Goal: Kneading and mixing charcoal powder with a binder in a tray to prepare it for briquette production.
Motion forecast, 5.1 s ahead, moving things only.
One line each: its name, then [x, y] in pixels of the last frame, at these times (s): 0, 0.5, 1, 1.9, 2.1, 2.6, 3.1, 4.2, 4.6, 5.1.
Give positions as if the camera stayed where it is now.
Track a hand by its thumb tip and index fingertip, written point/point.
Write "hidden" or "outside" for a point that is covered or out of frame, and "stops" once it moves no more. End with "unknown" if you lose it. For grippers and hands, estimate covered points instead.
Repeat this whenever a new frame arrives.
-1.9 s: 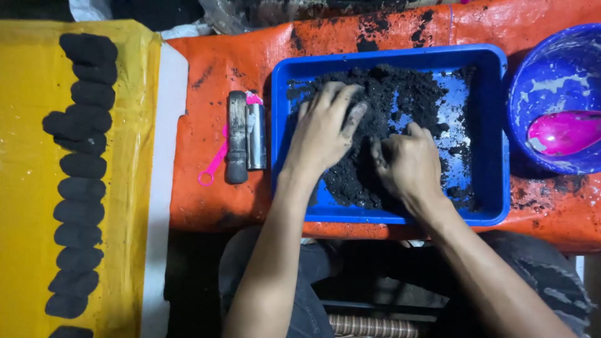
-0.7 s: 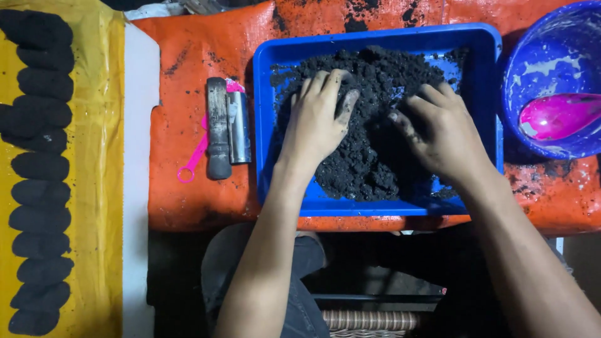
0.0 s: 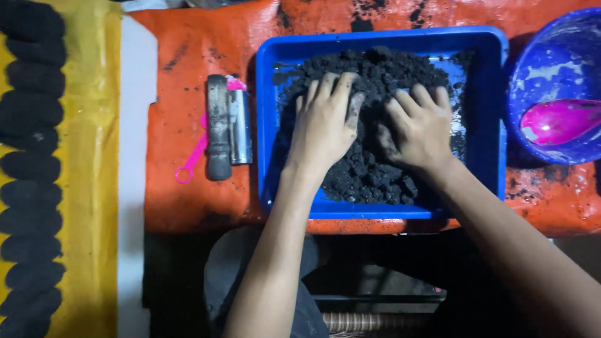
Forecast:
black charcoal mixture: [370, 126] [377, 128] [379, 127] [375, 132] [377, 134] [388, 137] [380, 136] [396, 141] [385, 138] [403, 141]
left hand: [360, 98]/[356, 79] [361, 109]/[360, 79] [351, 80]/[310, 68] [369, 84]/[362, 98] [372, 85]/[366, 86] [331, 103]/[290, 81] [366, 77]/[351, 50] [420, 128]/[404, 96] [390, 121]/[403, 97] [412, 154]/[395, 88]
right hand: [377, 126]/[387, 109] [398, 76]/[416, 54] [432, 83]/[453, 62] [370, 108]/[384, 118] [375, 110]/[388, 114] [445, 116]/[478, 79] [391, 72]/[377, 46] [456, 126]/[447, 109] [457, 98]/[447, 96] [456, 85]/[448, 58]

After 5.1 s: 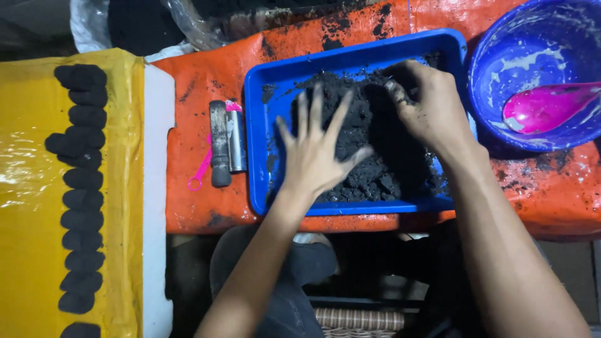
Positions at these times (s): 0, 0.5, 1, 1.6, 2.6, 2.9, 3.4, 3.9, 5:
black charcoal mixture: [362, 139] [369, 138] [367, 138] [362, 139] [370, 135] [375, 132] [364, 130] [371, 129] [338, 130]
left hand: [372, 150]/[347, 93] [370, 149]/[372, 91] [388, 110]/[369, 98] [327, 126]/[283, 87] [389, 89]/[378, 81] [395, 138]/[389, 82] [409, 179]/[448, 171] [397, 130]/[387, 148] [265, 80]/[275, 74]
right hand: [393, 84]/[384, 63] [403, 77]/[392, 67] [398, 73]/[387, 65] [403, 71]/[393, 57] [412, 52]/[403, 44] [427, 42]/[417, 36] [433, 33]/[423, 31] [430, 36]/[421, 35] [333, 130]/[326, 98]

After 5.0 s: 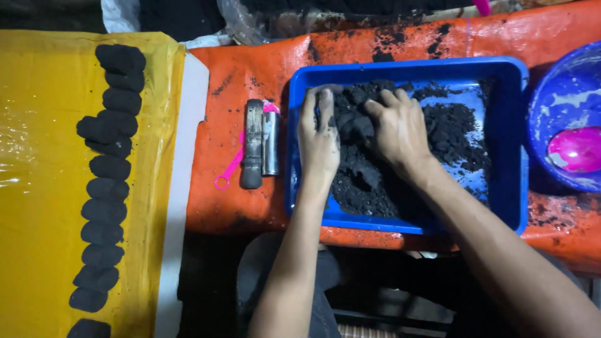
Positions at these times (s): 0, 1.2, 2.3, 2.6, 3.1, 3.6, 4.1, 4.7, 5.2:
left hand: [328, 88]/[335, 82] [359, 86]/[354, 80] [356, 95]/[351, 83] [364, 89]/[353, 75] [362, 89]/[353, 81] [351, 82]/[345, 82] [353, 130]/[356, 117] [374, 108]/[368, 108] [343, 123]/[349, 101]
right hand: [370, 142]/[369, 110] [402, 88]/[410, 110] [369, 116]/[378, 105] [382, 115]/[382, 104] [409, 128]/[421, 85] [377, 138]/[399, 144] [388, 128]/[393, 126] [386, 130]/[390, 114] [374, 126]/[371, 96]

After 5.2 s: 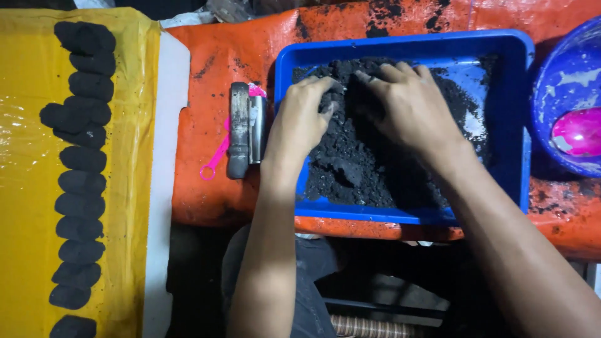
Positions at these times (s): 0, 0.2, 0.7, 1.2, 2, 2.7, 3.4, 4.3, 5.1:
black charcoal mixture: [376, 136] [375, 136] [370, 136] [383, 135] [376, 136] [393, 138] [381, 138] [385, 135] [377, 135]
left hand: [333, 107]/[338, 83] [338, 109]/[335, 81] [333, 100]/[326, 75] [341, 98]/[344, 84] [375, 181]/[340, 157] [361, 131]/[371, 100] [365, 127]/[358, 143] [374, 119]/[365, 89] [355, 112]/[339, 89]
right hand: [366, 110]/[362, 77] [366, 100]/[372, 101] [371, 111]/[379, 104] [407, 129]/[407, 109] [420, 108]/[425, 93] [432, 103]/[437, 84] [419, 108]/[426, 86] [397, 152]/[398, 109] [388, 111]/[397, 88]

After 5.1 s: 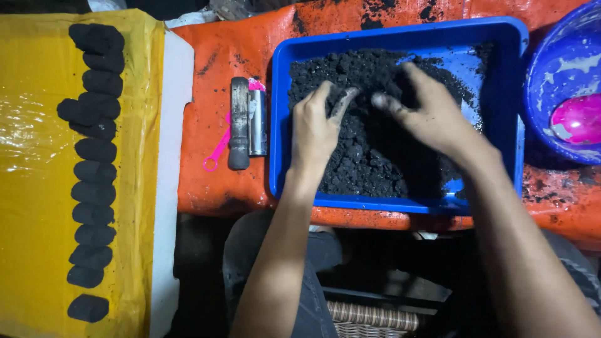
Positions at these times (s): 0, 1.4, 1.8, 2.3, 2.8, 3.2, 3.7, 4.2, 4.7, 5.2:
left hand: [347, 103]/[330, 81] [361, 88]/[359, 98] [367, 81]/[364, 96] [358, 81]/[360, 59] [333, 69]/[335, 58] [305, 46]/[311, 39] [320, 45]/[321, 33] [314, 43]/[310, 29] [293, 41]/[286, 25] [310, 39]/[305, 23]
right hand: [375, 99]/[386, 77] [365, 108]/[375, 106] [380, 77]/[380, 90] [356, 149]/[368, 73] [356, 108]/[352, 104] [342, 93]/[356, 88] [379, 142]/[390, 119] [337, 96]/[340, 68] [325, 113]/[327, 95] [347, 91]/[348, 73]

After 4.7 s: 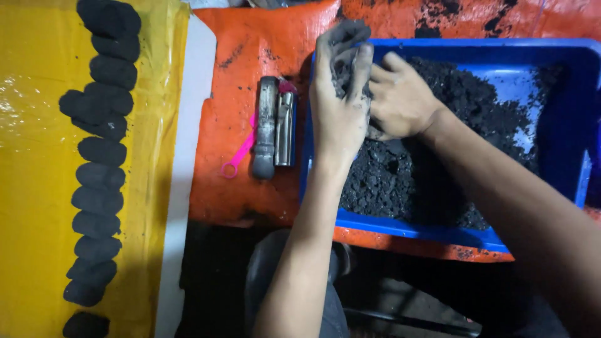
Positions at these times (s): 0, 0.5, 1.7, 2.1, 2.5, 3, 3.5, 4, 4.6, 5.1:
black charcoal mixture: [423, 146] [419, 157] [429, 149] [430, 149] [433, 150] [433, 137] [430, 136] [430, 137] [425, 145] [435, 142]
left hand: [369, 50]/[358, 28] [386, 48]/[380, 28] [402, 50]/[390, 22] [411, 51]/[400, 22] [415, 48]/[404, 21] [401, 60]/[392, 31] [396, 79]/[355, 49] [413, 77]/[405, 55] [415, 94]/[404, 108] [438, 107]/[426, 79]
right hand: [363, 124]/[369, 105] [400, 105]/[402, 86] [382, 111]/[403, 116] [449, 106]/[463, 90] [409, 163]/[422, 172] [404, 131]/[409, 129] [452, 103]/[465, 78] [442, 93]/[440, 45] [431, 84]/[440, 116] [487, 163]/[496, 127]

